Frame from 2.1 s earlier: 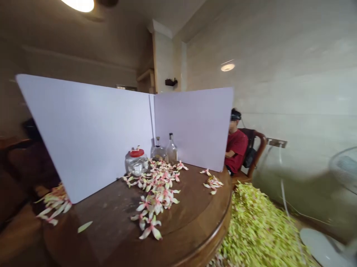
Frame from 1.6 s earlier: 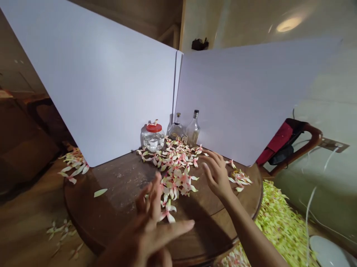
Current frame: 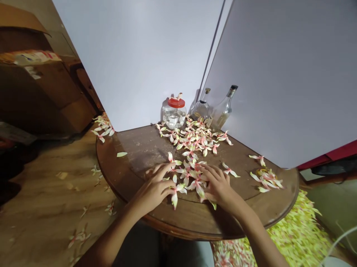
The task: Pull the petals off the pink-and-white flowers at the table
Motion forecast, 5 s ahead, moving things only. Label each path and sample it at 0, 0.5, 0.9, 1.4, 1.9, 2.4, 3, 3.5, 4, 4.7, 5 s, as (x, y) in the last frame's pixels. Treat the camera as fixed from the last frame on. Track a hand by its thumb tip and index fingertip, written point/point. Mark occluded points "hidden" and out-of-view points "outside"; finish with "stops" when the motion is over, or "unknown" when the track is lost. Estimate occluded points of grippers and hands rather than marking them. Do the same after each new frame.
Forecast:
bunch of pink-and-white flowers: (191, 177) (198, 183) stops
pink-and-white flower with green tips: hidden hidden (202, 144) (192, 146) (193, 152) (194, 151) (199, 151) (201, 148) (200, 146) stops
three-petaled pink-and-white flower: (176, 191) (164, 195) stops
left hand: (174, 188)/(174, 192) (192, 159)/(193, 162) (193, 135)/(190, 136) (198, 148)/(197, 144) (195, 146)/(197, 150) (204, 151)/(196, 149) (202, 148)/(198, 150) (203, 152)/(201, 139) (199, 152)/(194, 151) (190, 150)/(191, 153) (196, 148)/(202, 141)
right hand: (200, 191)/(198, 168) (200, 164)/(194, 162) (207, 147)/(207, 148) (197, 152)/(197, 152) unknown

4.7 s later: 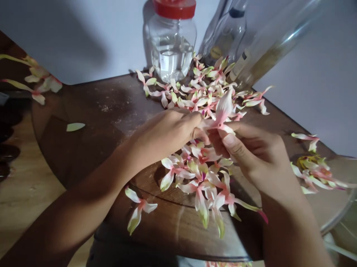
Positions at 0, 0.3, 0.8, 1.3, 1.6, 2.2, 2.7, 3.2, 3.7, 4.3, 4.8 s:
pink-and-white flower with green tips: (220, 120) (224, 118) (212, 129) (212, 131) (212, 128) (128, 113) stops
pink-and-white flower with purple tip: hidden hidden hidden hidden hidden hidden (215, 148) (226, 128) (218, 134) hidden hidden
left hand: (194, 127)/(195, 132) (210, 127)/(231, 110) (209, 115)/(216, 122) (211, 124)/(218, 130) (211, 123)/(215, 128) (187, 137)/(185, 134) (202, 136)/(200, 141) (205, 123)/(211, 122) (216, 131)/(216, 133) (195, 128)/(200, 120) (160, 134)/(154, 130)
right hand: (218, 138)/(212, 145) (218, 138)/(215, 151) (222, 139)/(213, 136) (209, 146)/(206, 150) (212, 141)/(204, 143) (203, 148)/(195, 137) (216, 151)/(206, 151) (225, 146)/(219, 143) (215, 154)/(218, 155) (211, 153)/(207, 148) (220, 144)/(216, 146)

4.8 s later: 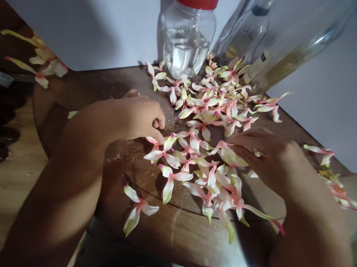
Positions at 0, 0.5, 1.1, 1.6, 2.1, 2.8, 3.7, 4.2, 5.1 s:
pink-and-white flower with magenta tip: (226, 151) (236, 149) (212, 150) hidden hidden hidden hidden hidden hidden
right hand: (230, 148)/(225, 150) (240, 151)/(235, 153) (233, 161)/(226, 140) (235, 164)/(232, 162) (250, 168)/(241, 165) (271, 159)/(262, 154) (266, 218)/(248, 202) (281, 223)/(270, 213) (221, 221)/(246, 179)

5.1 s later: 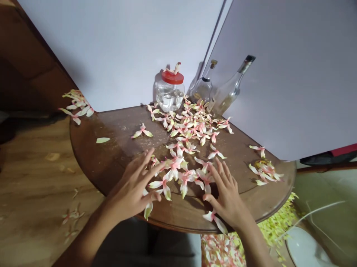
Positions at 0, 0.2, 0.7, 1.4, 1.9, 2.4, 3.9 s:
bunch of pink-and-white flowers: (180, 172) (181, 172) (216, 202) hidden hidden hidden hidden
small pink-and-white flower: (216, 153) (216, 153) (216, 153) (216, 153) (192, 156) (195, 219) hidden
left hand: (161, 187)/(165, 160) (170, 188)/(180, 160) (225, 254)/(225, 201) (226, 193)/(230, 184) (190, 167)/(196, 160) (185, 230)/(202, 225) unknown
right hand: (203, 193)/(211, 164) (190, 187)/(195, 155) (217, 230)/(217, 192) (228, 183)/(222, 167) outside/(249, 257) outside outside

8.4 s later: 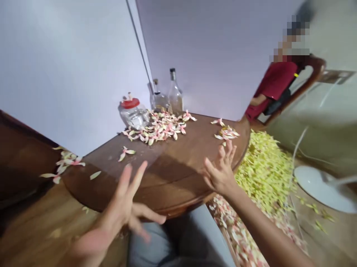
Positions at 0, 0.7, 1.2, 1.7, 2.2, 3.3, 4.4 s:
pink-and-white flower with broad petal: hidden hidden (156, 133) (158, 135) (159, 136) (168, 143) (168, 143)
left hand: (135, 195)/(137, 169) (149, 137)/(150, 138) (155, 141)/(156, 136) (156, 141)/(158, 140) (154, 140)/(156, 132) (154, 136)/(156, 137) (160, 141)/(160, 143)
right hand: (197, 170)/(194, 158) (172, 130)/(171, 128) (160, 139)/(158, 134) (161, 140)/(160, 141) (161, 143)/(160, 141) (162, 136)/(160, 125) (160, 139)/(162, 138)

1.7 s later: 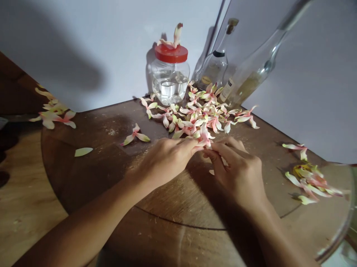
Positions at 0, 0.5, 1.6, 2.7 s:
pink-and-white flower with broad petal: (205, 138) (211, 146) (234, 178) (234, 178)
pink-and-white flower with purple tip: hidden hidden (203, 146) (215, 159)
left hand: (199, 149)/(199, 146) (198, 148)/(215, 140) (206, 146)/(202, 143) (211, 157)/(206, 159)
right hand: (208, 150)/(203, 149) (207, 159)/(206, 151) (224, 153)/(229, 126) (217, 158)/(217, 154)

